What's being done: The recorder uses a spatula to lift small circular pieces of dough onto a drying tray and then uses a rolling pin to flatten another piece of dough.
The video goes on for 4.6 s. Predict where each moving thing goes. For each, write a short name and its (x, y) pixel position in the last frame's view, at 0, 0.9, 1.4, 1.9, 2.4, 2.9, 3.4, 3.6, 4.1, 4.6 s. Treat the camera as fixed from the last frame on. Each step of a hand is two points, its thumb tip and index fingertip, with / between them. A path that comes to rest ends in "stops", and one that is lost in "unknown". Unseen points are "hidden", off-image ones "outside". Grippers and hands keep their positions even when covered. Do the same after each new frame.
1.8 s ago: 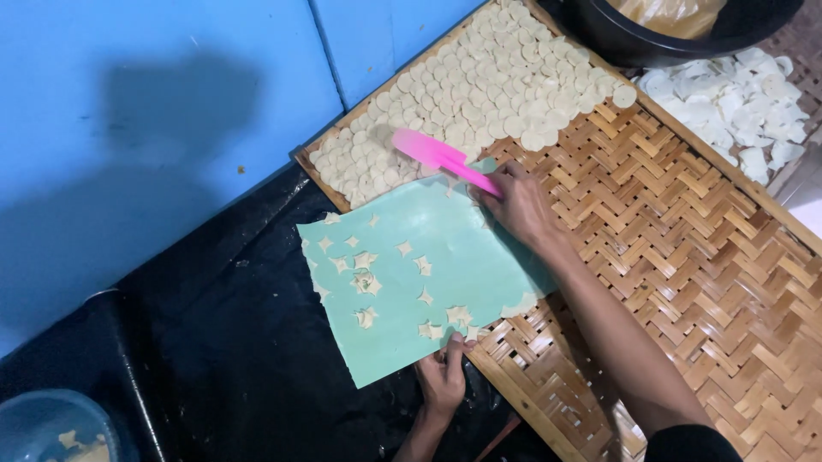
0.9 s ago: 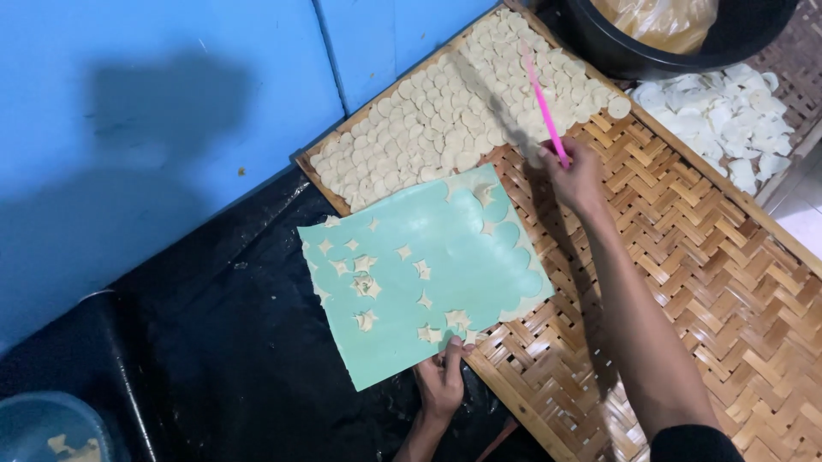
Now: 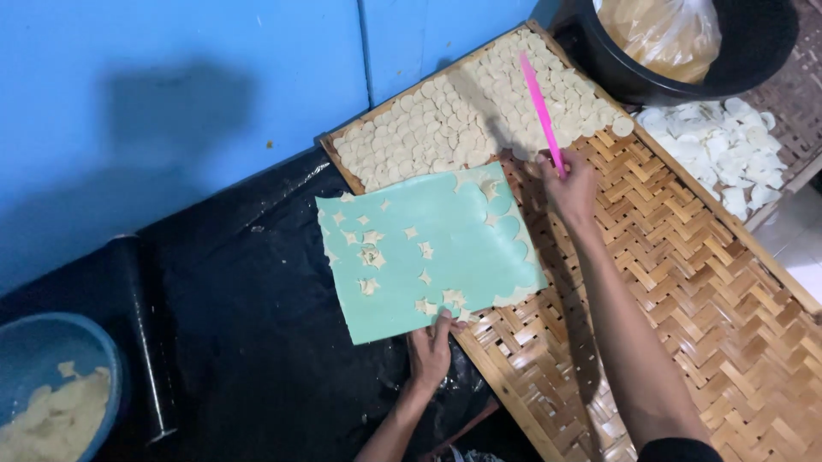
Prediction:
pink spatula: (542, 113) (433, 210) (432, 218) (387, 278) (406, 262) (398, 264) (395, 258) (409, 253) (413, 246) (422, 231)
mint green plastic sheet: (429, 252) (372, 272) (376, 266) (372, 265) (370, 264) (371, 264) (371, 265) (372, 264) (379, 266) (379, 266)
small round dough piece: (521, 153) (478, 165) (478, 165) hidden hidden hidden hidden hidden hidden hidden
bunch of dough scraps: (371, 255) (314, 258) (318, 254) (318, 253) (314, 256) (314, 256) (315, 258) (316, 257) (318, 264) (318, 264)
left hand: (446, 312)/(451, 309) (363, 337)/(373, 333) (367, 330)/(375, 332) (367, 340)/(367, 329) (367, 343)/(363, 334) (372, 337)/(371, 331) (377, 339)/(370, 330) (378, 338)/(372, 331) (382, 355)/(371, 361) (405, 318)/(400, 318)
right hand: (540, 159)/(549, 157) (470, 241)/(463, 220) (467, 240)/(465, 228) (427, 299)/(425, 287) (424, 304)/(423, 292) (425, 296)/(428, 293) (422, 296)/(432, 288) (420, 291)/(425, 288) (424, 288)/(426, 294) (431, 282)/(429, 290)

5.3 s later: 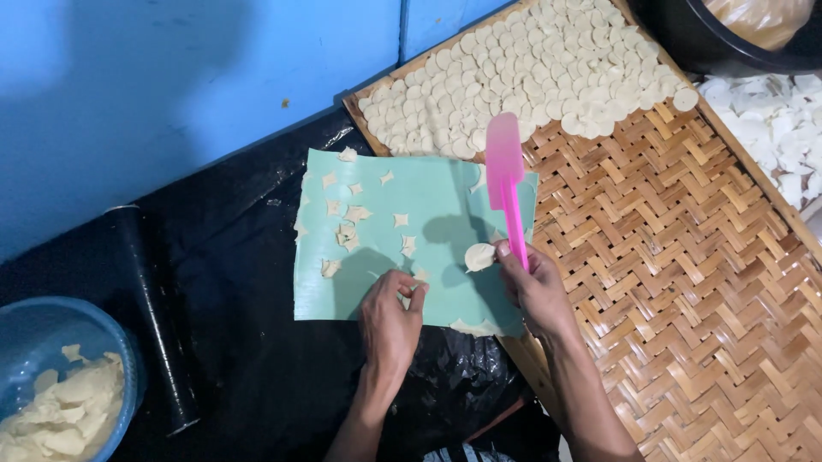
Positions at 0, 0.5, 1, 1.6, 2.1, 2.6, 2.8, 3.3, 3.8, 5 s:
pink spatula: (510, 193) (498, 198) (512, 199) (490, 209) (508, 200) (586, 115) (551, 101) (563, 73) (581, 95) (389, 253)
mint green plastic sheet: (414, 241) (414, 241) (414, 241) (414, 241) (414, 241) (414, 241) (414, 241) (414, 241) (414, 241) (257, 337)
small round dough piece: (479, 257) (467, 262) (476, 257) (463, 269) (474, 265) (569, 158) (559, 145) (564, 124) hidden hidden
bunch of dough scraps: (347, 235) (347, 235) (347, 235) (347, 235) (347, 235) (347, 235) (347, 235) (347, 235) (347, 235) (196, 319)
left hand: (423, 286)/(410, 281) (463, 280)/(460, 277) (448, 278)/(439, 278) (454, 280)/(453, 260) (458, 282)/(456, 278) (459, 284)/(452, 271) (456, 282)/(451, 278) (437, 276)/(436, 271) (360, 275)/(339, 272) (190, 386)/(217, 392)
right hand: (503, 247)/(493, 263) (491, 253)/(479, 263) (499, 252)/(487, 259) (484, 266)/(474, 261) (480, 268)/(485, 259) (577, 157)/(580, 150) (569, 140)/(571, 128) (568, 116)/(578, 108) (574, 144)/(579, 140) (425, 288)/(427, 266)

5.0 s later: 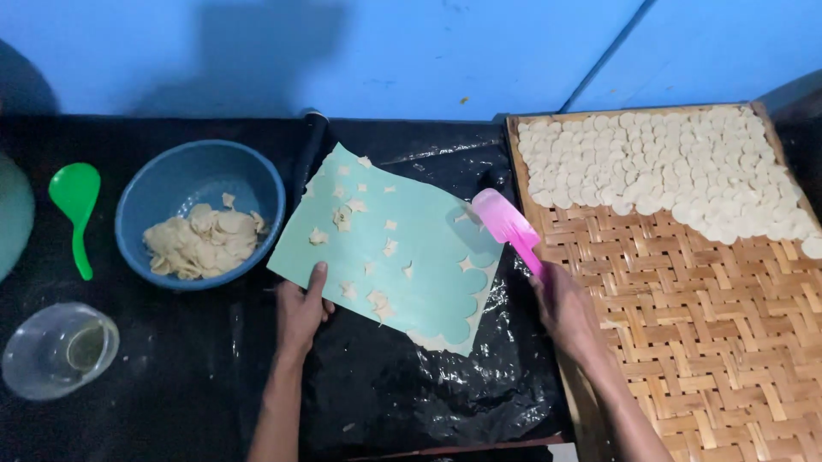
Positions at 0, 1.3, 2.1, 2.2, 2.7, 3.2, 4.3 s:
pink spatula: (516, 239) (452, 307) (420, 331) (412, 316) (426, 269) (495, 234) (478, 261)
mint green plastic sheet: (392, 250) (382, 229) (380, 224) (380, 224) (387, 225) (385, 228) (392, 238)
bunch of dough scraps: (343, 218) (335, 206) (329, 211) (330, 214) (395, 232) (396, 230) (406, 242)
left hand: (321, 263)/(332, 281) (310, 248)/(326, 271) (310, 258)/(335, 286) (310, 260)/(334, 281) (319, 263)/(339, 286) (324, 272)/(339, 288) (328, 277)/(341, 292)
right hand: (536, 279)/(543, 264) (480, 321)/(484, 318) (440, 359)/(447, 360) (433, 343)/(435, 344) (448, 311)/(452, 290) (502, 279)/(512, 250) (500, 304)/(503, 277)

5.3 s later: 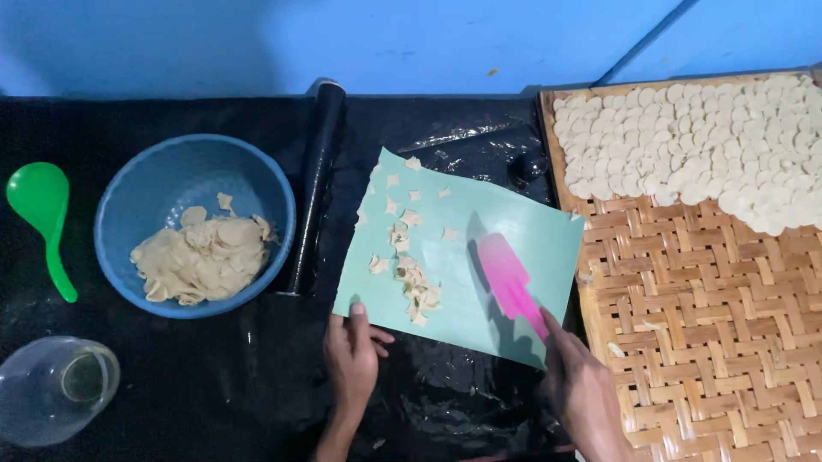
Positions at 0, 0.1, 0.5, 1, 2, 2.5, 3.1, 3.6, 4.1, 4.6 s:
pink spatula: (518, 295) (509, 315) (482, 290) (493, 234) (416, 209) (461, 255) (447, 244) (479, 265) (568, 228) (592, 225)
mint green plastic sheet: (460, 259) (459, 260) (469, 256) (471, 266) (470, 276) (471, 280) (474, 275) (470, 274) (447, 269) (442, 300)
bunch of dough scraps: (414, 282) (413, 283) (400, 261) (404, 265) (408, 274) (414, 280) (411, 278) (427, 286) (412, 279) (407, 270)
left hand: (364, 306)/(371, 303) (353, 307)/(367, 304) (373, 316)/(384, 329) (371, 319)/(380, 319) (367, 314)/(376, 320) (363, 310)/(376, 327) (361, 310)/(374, 315) (357, 311)/(373, 325) (337, 304)/(354, 312) (339, 237)/(337, 247)
right hand: (550, 350)/(545, 309) (541, 362)/(537, 327) (516, 345)/(510, 301) (523, 281)/(514, 249) (460, 229)/(443, 206) (527, 271)/(492, 246) (498, 262)/(470, 239) (543, 273)/(508, 251) (583, 274)/(592, 254) (544, 272)/(554, 256)

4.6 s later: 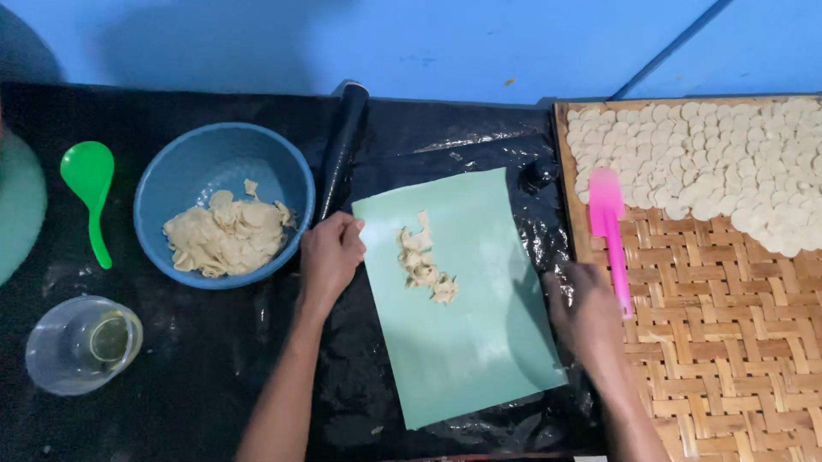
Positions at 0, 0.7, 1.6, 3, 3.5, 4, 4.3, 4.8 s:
black rolling pin: (333, 176) (333, 176) (341, 193) (427, 266) (428, 237) (426, 237) (423, 224) (424, 222)
bunch of dough scraps: (424, 263) (411, 251) (429, 273) stops
left hand: (361, 226)/(358, 236) (343, 265)/(319, 234) (358, 256)/(323, 239) (427, 275)/(395, 232) (418, 184)/(388, 137) (410, 259)/(398, 225) (408, 246)/(399, 209) (408, 240)/(398, 192)
right hand: (558, 274)/(569, 259) (407, 245)/(419, 234) (469, 273)/(461, 258) (464, 255)/(468, 217) (466, 168)/(476, 136) (464, 184)/(460, 166) (462, 211)/(460, 192) (459, 217)/(470, 176)

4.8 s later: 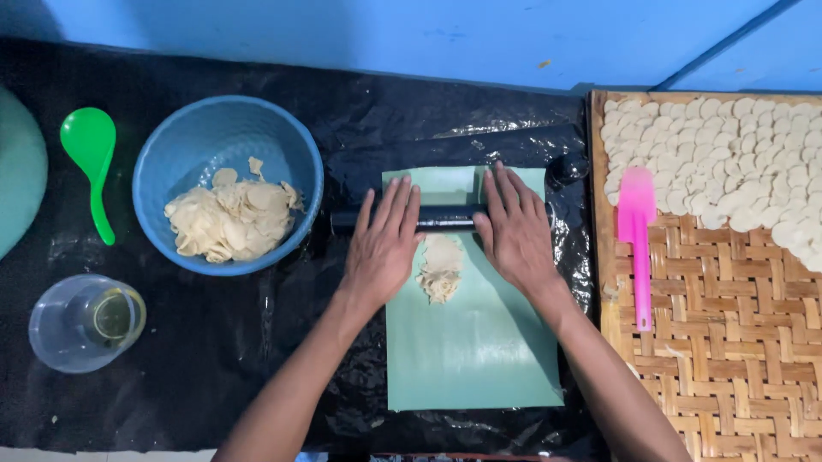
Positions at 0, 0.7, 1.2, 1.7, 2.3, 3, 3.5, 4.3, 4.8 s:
black rolling pin: (441, 219) (443, 231) (443, 194) (449, 267) (449, 203) (460, 238) (454, 233) (459, 267) (459, 268)
left hand: (422, 237)/(415, 187) (428, 251)/(412, 205) (434, 172)/(409, 134) (423, 288)/(423, 249) (439, 157)/(406, 109) (439, 246)/(427, 210) (418, 253)/(419, 212) (440, 274)/(418, 225) (444, 248)/(417, 193)
right hand: (477, 218)/(492, 174) (475, 239)/(489, 196) (480, 148)/(497, 113) (478, 277)/(481, 240) (472, 157)/(482, 119) (473, 213)/(484, 185) (496, 233)/(503, 208) (489, 263)/(503, 222) (490, 242)/(503, 197)

